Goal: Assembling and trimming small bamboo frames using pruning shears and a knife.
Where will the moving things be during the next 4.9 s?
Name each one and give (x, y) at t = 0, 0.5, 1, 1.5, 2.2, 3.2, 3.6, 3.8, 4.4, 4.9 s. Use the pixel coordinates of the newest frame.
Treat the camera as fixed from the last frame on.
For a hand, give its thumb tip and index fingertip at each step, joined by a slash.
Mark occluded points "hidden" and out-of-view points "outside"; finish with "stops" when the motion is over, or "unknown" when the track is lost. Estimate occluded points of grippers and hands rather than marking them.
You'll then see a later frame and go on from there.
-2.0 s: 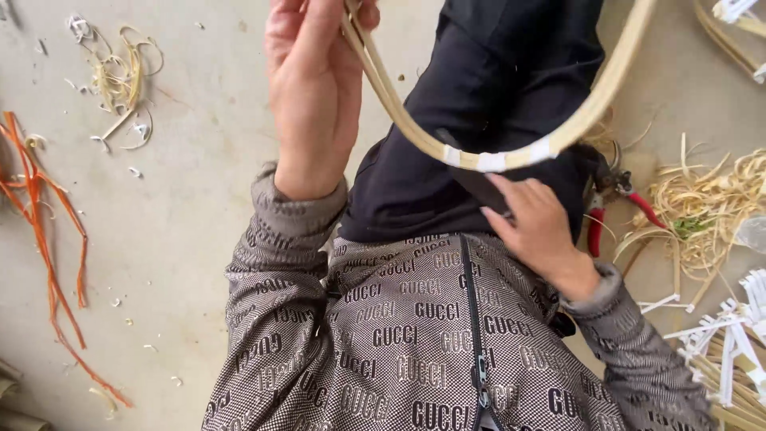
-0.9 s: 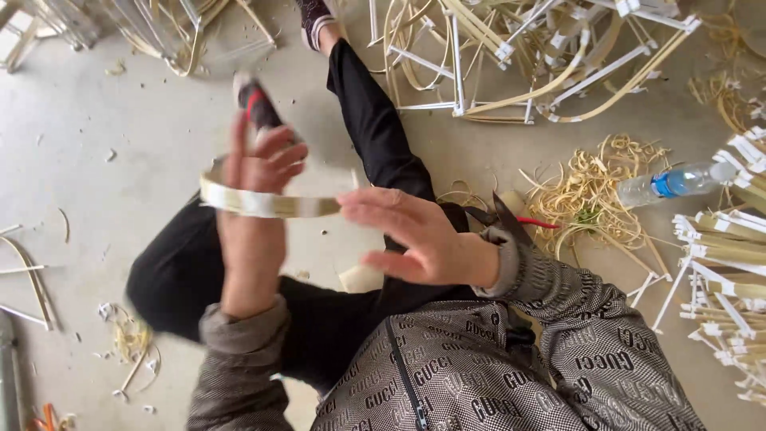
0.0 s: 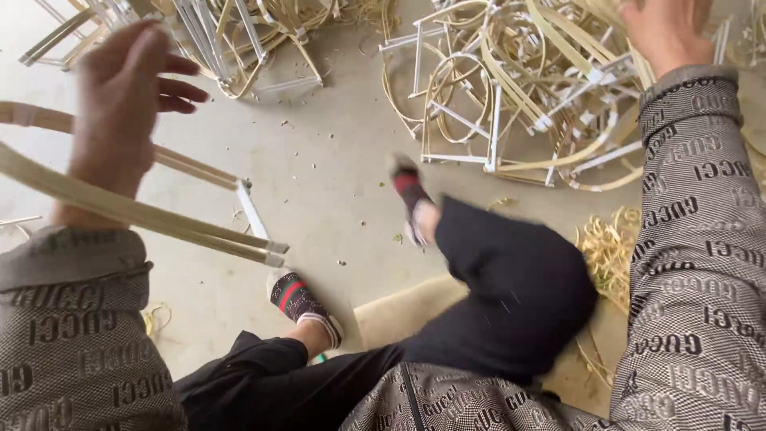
arched bamboo frame with white bindings: (144, 215) (205, 212) (196, 205) (220, 193) (166, 249) (173, 255) (228, 258) (221, 254) (211, 258) (205, 258)
bunch of arched bamboo frames: (604, 18) outside (617, 9) (330, 111) (211, 182) (201, 228) (261, 228) (253, 231) (230, 229) (227, 230)
pair of arched bamboo frames: hidden hidden hidden hidden (426, 155) (420, 142) (329, 115) (264, 193) (245, 201) (246, 199)
left hand: (153, 35)/(165, 22) (283, 80)/(288, 64) (301, 109)/(321, 96) (295, 100)/(339, 63) (244, 175)/(288, 110) (218, 179)/(272, 141) (291, 168)/(326, 163) (263, 145)/(310, 139) (249, 145)/(303, 146) (259, 148)/(312, 150)
right hand: (620, 3)/outside (606, 2)/(627, 6) (604, 27)/(622, 34) (365, 194)/(373, 148) (383, 142)/(385, 123) (459, 140)/(463, 118) (366, 154)/(372, 124) (352, 200)/(344, 142) (516, 104)/(540, 82) (503, 51)/(510, 51)

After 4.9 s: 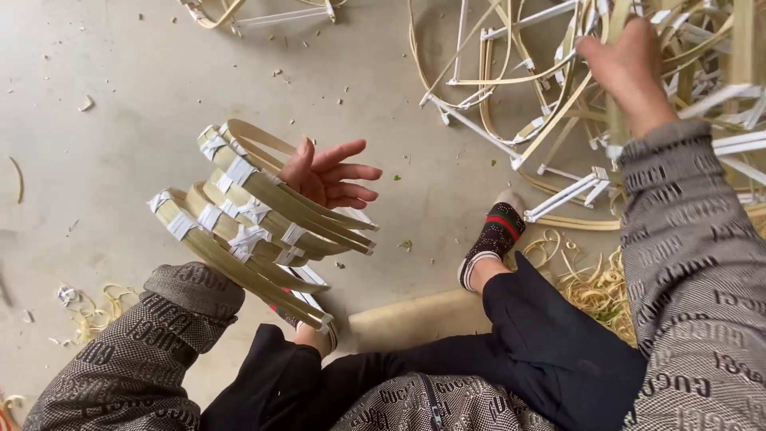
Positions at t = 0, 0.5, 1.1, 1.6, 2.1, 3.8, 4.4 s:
arched bamboo frame with white bindings: (230, 266) (245, 269) (207, 295) (218, 315) (204, 343) (215, 267) (231, 253)
bunch of arched bamboo frames: (257, 233) (276, 241) (229, 256) (227, 275) (209, 300) (247, 237) (259, 230)
pair of arched bamboo frames: (281, 198) (303, 201) (243, 221) (237, 239) (208, 267) (269, 221) (282, 211)
small bunch of arched bamboo frames: (622, 72) (424, 82) (280, 190) (264, 210) (228, 235) (290, 204) (306, 193)
arched bamboo frame with white crossbar: hidden hidden (324, 77) (324, 77) (324, 77) (314, 177) (338, 168)
arched bamboo frame with white crossbar: hidden hidden (468, 95) (449, 78) (432, 63) hidden hidden
left hand: (302, 138)/(362, 145) (337, 152)/(372, 143) (264, 160)/(326, 168) (229, 183)/(292, 173) (190, 213)/(247, 188) (310, 125)/(381, 153) (334, 119)/(400, 144)
right hand: (590, 45)/(597, 45) (411, 133)/(406, 97) (498, 131)/(499, 118) unknown

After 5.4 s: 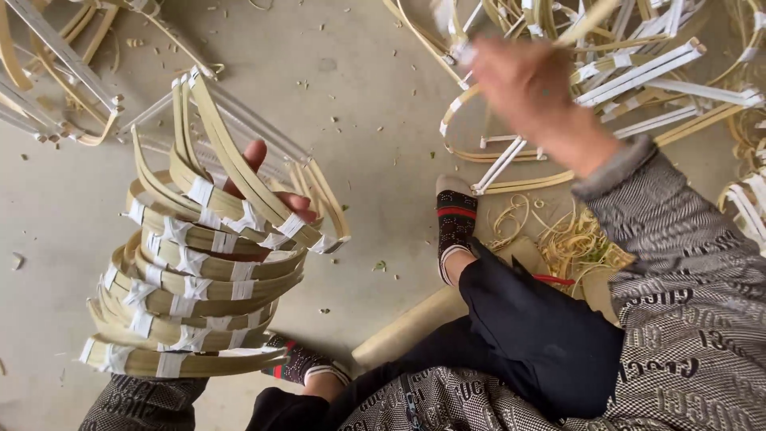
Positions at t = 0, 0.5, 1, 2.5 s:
arched bamboo frame with white bindings: (174, 363) (180, 343) (190, 368) (317, 384)
bunch of arched bamboo frames: (191, 321) (199, 307) (203, 328) (315, 347)
pair of arched bamboo frames: (209, 287) (217, 275) (220, 284) (316, 319)
small bunch of arched bamboo frames: (221, 257) (229, 246) (232, 257) (312, 294)
arched bamboo frame with white crossbar: (215, 236) (235, 223) (229, 228) (295, 276)
bunch of arched bamboo frames: (245, 186) (265, 177) (260, 174) (290, 258)
bunch of arched bamboo frames: (527, 30) (548, 36) (502, 21) (299, 227)
left hand: (200, 206)/(269, 149) (212, 193)/(277, 141) (186, 156)/(235, 106) (246, 206)/(267, 181)
right hand: (465, 67)/(475, 63) (540, 21)/outside (457, 119)/(466, 106) (635, 143)/(631, 144)

